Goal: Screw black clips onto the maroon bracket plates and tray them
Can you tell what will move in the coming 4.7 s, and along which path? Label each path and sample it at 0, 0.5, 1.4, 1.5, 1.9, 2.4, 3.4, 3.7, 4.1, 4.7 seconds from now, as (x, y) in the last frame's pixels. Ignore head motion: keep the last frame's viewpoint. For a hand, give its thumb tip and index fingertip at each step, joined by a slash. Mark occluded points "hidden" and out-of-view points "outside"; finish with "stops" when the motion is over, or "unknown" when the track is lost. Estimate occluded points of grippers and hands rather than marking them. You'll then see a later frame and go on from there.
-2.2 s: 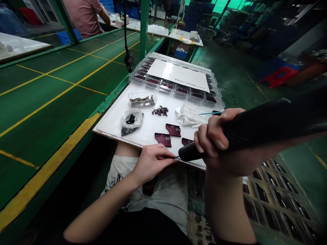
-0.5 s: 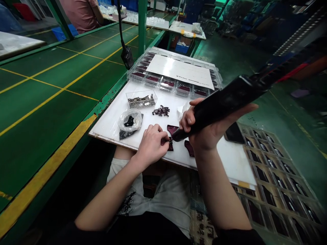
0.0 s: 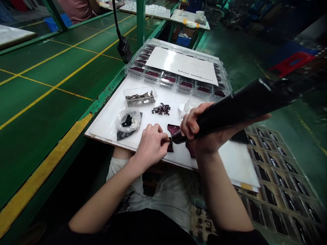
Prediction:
black electric screwdriver: (227, 112) (227, 111) (313, 112) (303, 120) (289, 124) hidden outside (275, 92) (258, 91) (237, 91)
left hand: (166, 142)/(169, 144) (167, 142)/(168, 143) (128, 124)/(131, 126) (128, 124)/(131, 125) (129, 118)/(127, 120) (189, 168)/(189, 166) (189, 150)/(192, 142) (182, 130)/(181, 131) (180, 131)/(180, 132) (179, 129)/(180, 133)

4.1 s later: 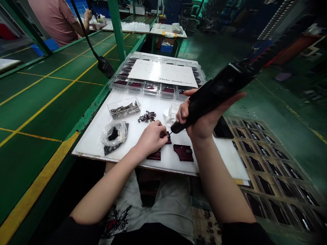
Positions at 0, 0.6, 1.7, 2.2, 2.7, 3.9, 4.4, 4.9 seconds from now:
black electric screwdriver: (211, 96) (199, 98) (203, 99) (196, 101) (188, 102) (280, 150) outside outside
left hand: (166, 136)/(167, 137) (165, 135)/(167, 138) (165, 135)/(166, 138) (166, 135)/(166, 138) (165, 135)/(165, 137) (129, 141)/(131, 139) (197, 185)/(197, 181) (205, 191)/(204, 186)
right hand: (248, 88)/(184, 96) (226, 91)/(174, 97) (225, 95)/(176, 106) (221, 94)/(170, 103) (216, 94)/(169, 99) unknown

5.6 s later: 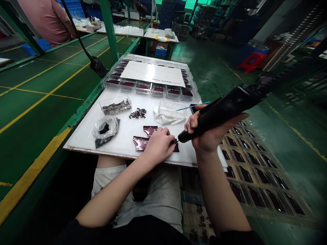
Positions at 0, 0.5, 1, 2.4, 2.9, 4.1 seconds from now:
black electric screwdriver: (219, 114) (215, 114) (207, 113) outside outside outside
maroon bracket plate: (172, 145) (173, 145) (173, 146) (171, 147) (171, 145) (156, 136)
left hand: (174, 144)/(174, 144) (173, 143)/(174, 145) (173, 143)/(173, 145) (171, 154)/(176, 153) (136, 142)/(138, 131) (150, 141)/(152, 131)
right hand: (251, 113)/(195, 109) (244, 114)/(191, 113) (235, 107)/(184, 105) (204, 43)/(191, 39) (169, 145)/(168, 142) (158, 136)/(155, 132)

